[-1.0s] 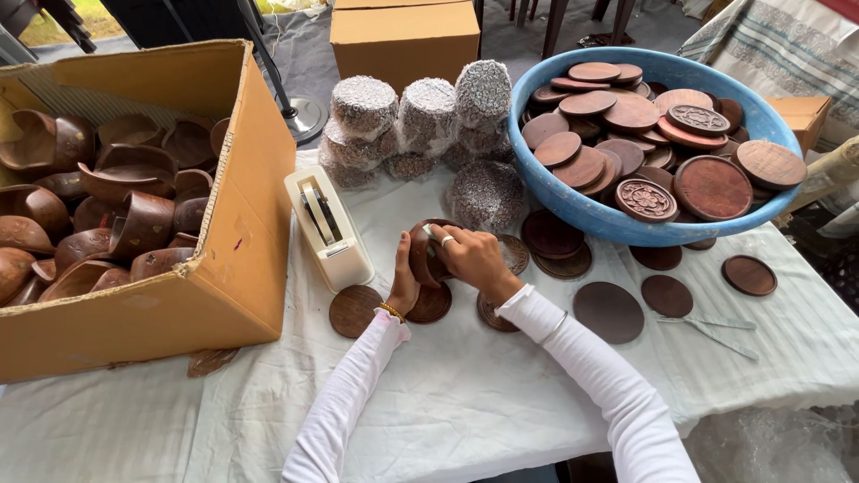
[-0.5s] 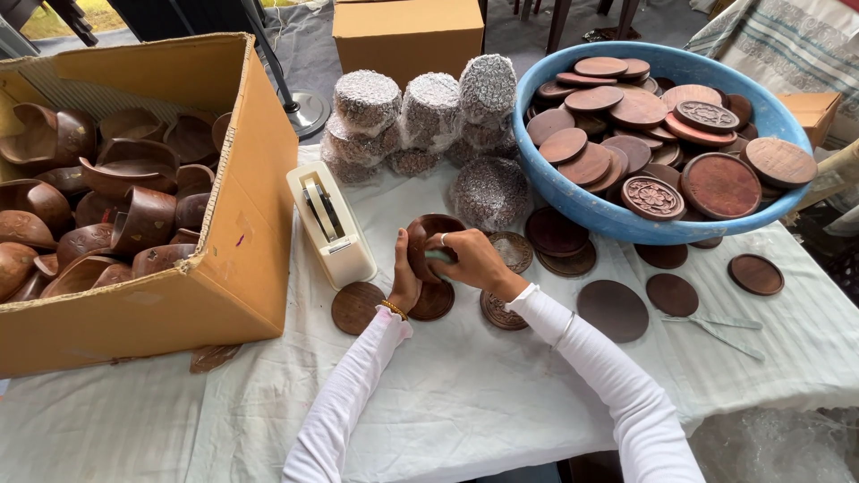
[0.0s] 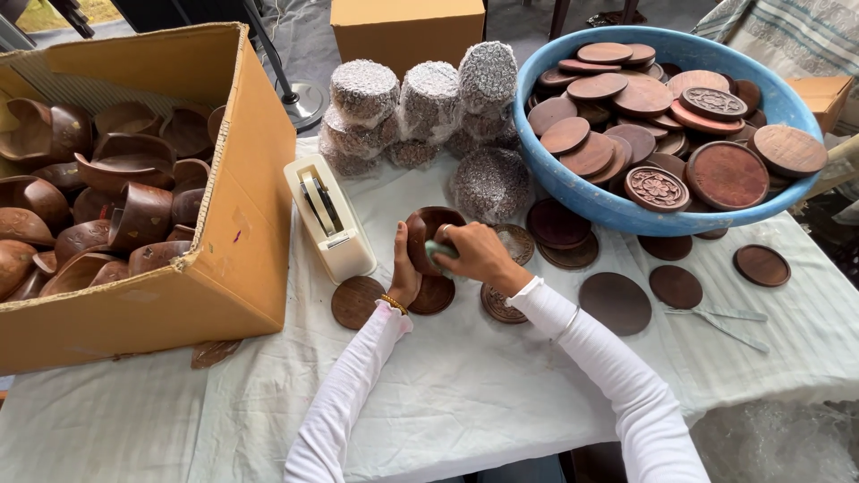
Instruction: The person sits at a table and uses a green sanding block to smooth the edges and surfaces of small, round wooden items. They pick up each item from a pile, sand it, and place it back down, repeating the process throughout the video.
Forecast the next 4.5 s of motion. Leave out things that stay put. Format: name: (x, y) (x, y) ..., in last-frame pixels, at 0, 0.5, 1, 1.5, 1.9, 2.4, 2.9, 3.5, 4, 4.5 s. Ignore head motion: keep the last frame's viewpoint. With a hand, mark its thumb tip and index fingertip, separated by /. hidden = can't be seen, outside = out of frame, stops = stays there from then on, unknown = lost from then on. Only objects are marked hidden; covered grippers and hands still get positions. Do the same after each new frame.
green sanding block: (439, 250) (437, 254) (439, 236) (442, 241) (438, 251) (432, 229) (437, 249) (439, 255) (431, 251) (429, 238)
left hand: (396, 224)/(423, 215) (396, 225)/(423, 214) (399, 224)/(427, 216) (404, 223)/(434, 213) (396, 224)/(422, 213) (397, 222)/(424, 212) (397, 224)/(425, 215) (395, 223)/(419, 215) (394, 226)/(420, 215) (379, 226)/(402, 212)
right hand: (439, 249)/(446, 237) (441, 245)/(446, 234) (443, 236)/(451, 227) (430, 249)/(430, 233) (433, 258)/(428, 241) (443, 241)/(432, 226) (431, 251)/(428, 238) (437, 257)/(439, 243) (424, 238)/(422, 230) (430, 245)/(434, 239)

